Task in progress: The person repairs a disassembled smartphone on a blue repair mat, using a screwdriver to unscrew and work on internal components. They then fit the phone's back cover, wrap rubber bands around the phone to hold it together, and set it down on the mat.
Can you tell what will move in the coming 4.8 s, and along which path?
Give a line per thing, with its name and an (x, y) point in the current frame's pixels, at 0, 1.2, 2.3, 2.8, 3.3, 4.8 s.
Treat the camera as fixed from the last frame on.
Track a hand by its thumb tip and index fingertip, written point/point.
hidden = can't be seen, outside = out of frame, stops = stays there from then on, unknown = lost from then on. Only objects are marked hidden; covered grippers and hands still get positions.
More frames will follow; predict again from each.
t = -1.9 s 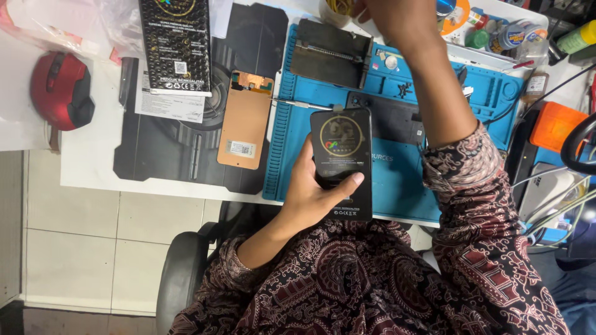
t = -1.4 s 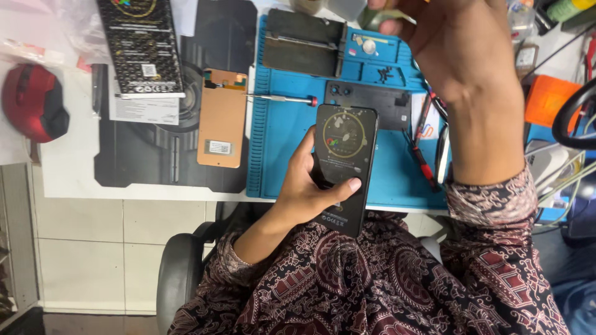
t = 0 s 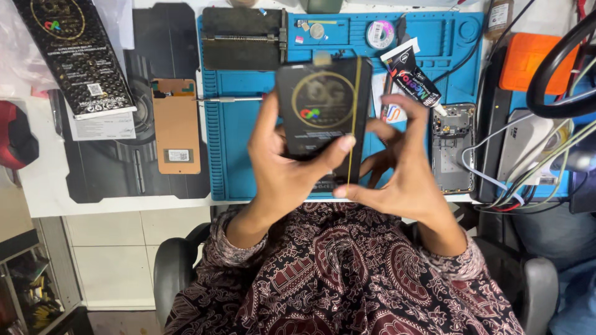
black smartphone with printed screen film: (322, 128) (308, 152) (314, 148) (316, 147) (311, 143) (229, 151)
yellow rubber band: (354, 121) (329, 149) (317, 145) (313, 143) (308, 141) (227, 152)
left hand: (349, 140)/(312, 87) (254, 108)/(311, 67) (290, 104)/(312, 98) (287, 100)/(294, 101) (268, 97)/(279, 100) (225, 141)/(240, 117)
right hand: (338, 188)/(387, 100) (333, 204)/(339, 168) (328, 183)/(338, 159) (334, 182)/(341, 169) (335, 188)/(345, 161) unknown

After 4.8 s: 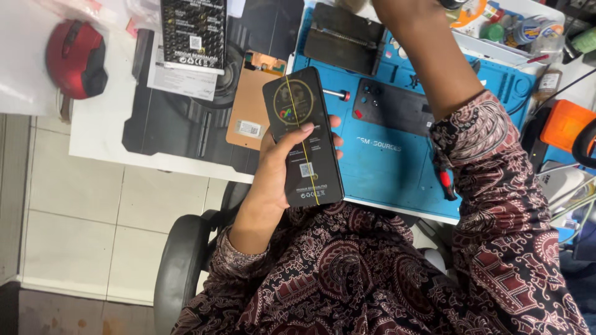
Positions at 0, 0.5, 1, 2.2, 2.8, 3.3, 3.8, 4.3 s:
black smartphone with printed screen film: (304, 138) (319, 132) (342, 132) (404, 148) (396, 149) (386, 151) (361, 162) (362, 160)
yellow rubber band: (302, 139) (317, 135) (344, 132) (408, 138) (400, 141) (380, 138) (365, 157) (367, 157)
yellow rubber band: hidden hidden (434, 13) (412, 156) (403, 157) (391, 152) (351, 167) (351, 163)
left hand: (308, 126)/(320, 108) (322, 121)/(333, 98) (365, 129)/(363, 109) (411, 141)/(404, 119) (404, 141)/(395, 122) (389, 144)/(388, 111) (355, 138)/(412, 110) (358, 142)/(423, 111)

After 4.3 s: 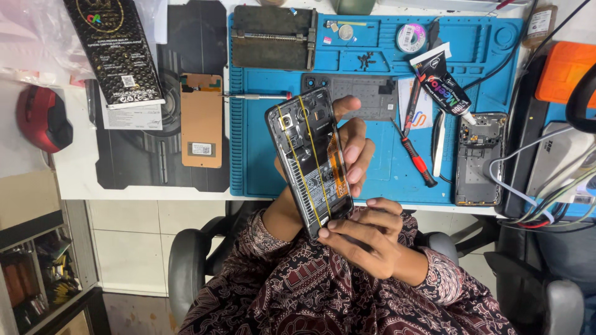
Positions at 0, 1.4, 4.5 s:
black smartphone with printed screen film: (310, 162) (302, 123) (302, 119)
yellow rubber band: (315, 157) (305, 122) (301, 115)
yellow rubber band: (299, 167) (324, 115) (281, 113)
left hand: (286, 150)/(357, 101) (248, 111)/(329, 99) (311, 123)/(297, 97)
right hand: (319, 242)/(322, 236) (341, 188)/(361, 159) outside

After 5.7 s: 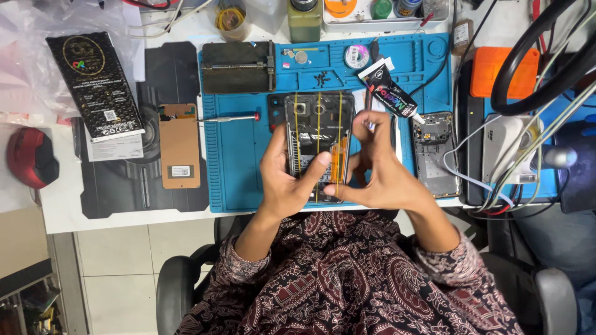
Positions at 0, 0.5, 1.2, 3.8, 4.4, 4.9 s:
black smartphone with printed screen film: (319, 145) (318, 132) (286, 135) (266, 182) (266, 186) (289, 194)
yellow rubber band: (318, 141) (318, 129) (285, 132) (269, 181) (269, 185) (294, 185)
yellow rubber band: (297, 138) (297, 126) (265, 131) (257, 185) (257, 187) (293, 187)
yellow rubber band: (339, 144) (336, 133) (302, 131) (279, 176) (279, 183) (295, 181)
yellow rubber band: hidden hidden hidden (265, 7) (436, 123) (445, 140)
left hand: (326, 155)/(313, 124) (326, 140)/(310, 112) (287, 139)/(266, 118) (226, 155)/(282, 140) (234, 167)/(294, 142) (274, 182)/(302, 152)
right hand: (328, 187)/(356, 120) (326, 182)/(353, 135) (319, 190)/(328, 152) (266, 20)/(266, 9) (454, 126)/(451, 74) (441, 152)/(462, 83)

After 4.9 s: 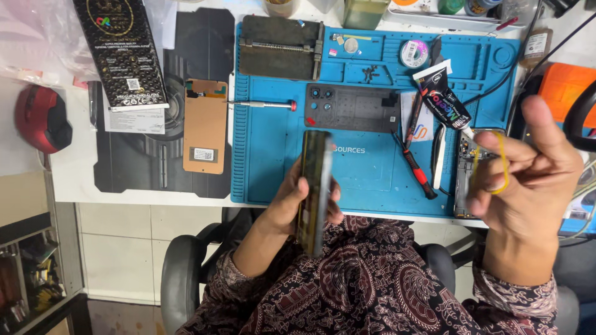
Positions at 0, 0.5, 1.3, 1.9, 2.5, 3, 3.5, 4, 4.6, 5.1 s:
black smartphone with printed screen film: (315, 192) (354, 187) (371, 188) (340, 169) (333, 168) (349, 169) (359, 164) (364, 153) (346, 167) (333, 175)
yellow rubber band: (321, 183) (354, 189) (345, 177) (338, 169) (329, 166) (347, 169) hidden hidden (344, 170) (333, 178)
yellow rubber band: (319, 185) (366, 193) (361, 182) (358, 173) (343, 173) (368, 173) hidden hidden (348, 177) (337, 193)
yellow rubber band: (323, 179) (344, 182) (330, 172) (319, 164) (316, 161) (329, 164) hidden hidden hidden (326, 164)
yellow rubber band: (501, 164) (449, 175) (366, 188) (370, 168) (375, 160) (400, 137) (382, 154) (383, 157) (368, 159) (363, 167)
left hand: (301, 178)/(333, 149) (343, 166)/(370, 145) (370, 200)/(370, 142) (305, 138)/(376, 156) (304, 128)/(365, 159) (308, 134)/(380, 143) (335, 170)/(352, 143) (350, 172)/(348, 158) (346, 158)/(335, 161) (350, 141)/(364, 186)
right hand: (495, 176)/(533, 104) (427, 191)/(531, 78) (376, 212)/(384, 119) (428, 190)/(455, 113) (427, 191)/(455, 99) (414, 156)/(572, 127) (369, 144)/(378, 117) (372, 154)/(369, 142) (395, 147)/(368, 134) (382, 186)/(372, 132)

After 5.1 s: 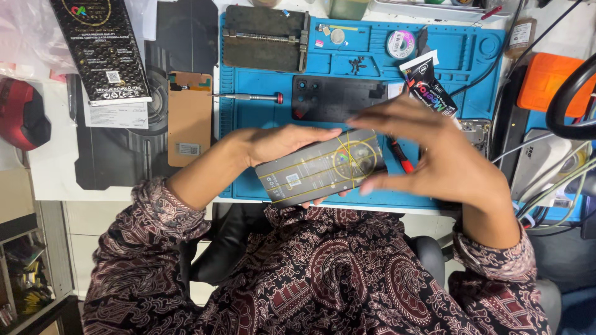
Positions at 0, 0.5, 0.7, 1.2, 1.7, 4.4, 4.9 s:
black smartphone with printed screen film: (321, 167) (318, 171) (316, 171) (314, 175) (310, 177) (285, 127) (289, 122)
yellow rubber band: (321, 170) (318, 174) (316, 174) (314, 177) (310, 180) (288, 127) (291, 122)
yellow rubber band: (326, 185) (323, 189) (321, 189) (318, 192) (315, 195) (302, 122) (306, 117)
yellow rubber band: (315, 156) (311, 159) (310, 159) (308, 164) (305, 166) (273, 131) (278, 126)
yellow rubber band: (351, 158) (351, 162) (351, 163) (349, 167) (350, 170) (279, 90) (286, 84)
left hand: (338, 132)/(353, 178) (329, 129)/(347, 172) (331, 133)/(350, 181) (330, 138)/(346, 186) (330, 143)/(340, 192) (243, 123)/(307, 100) (249, 118)/(311, 99)
right hand: (369, 176)/(359, 122) (355, 197)/(349, 133) (368, 196)/(357, 134) (370, 200)/(349, 138) (375, 203)/(351, 139) unknown

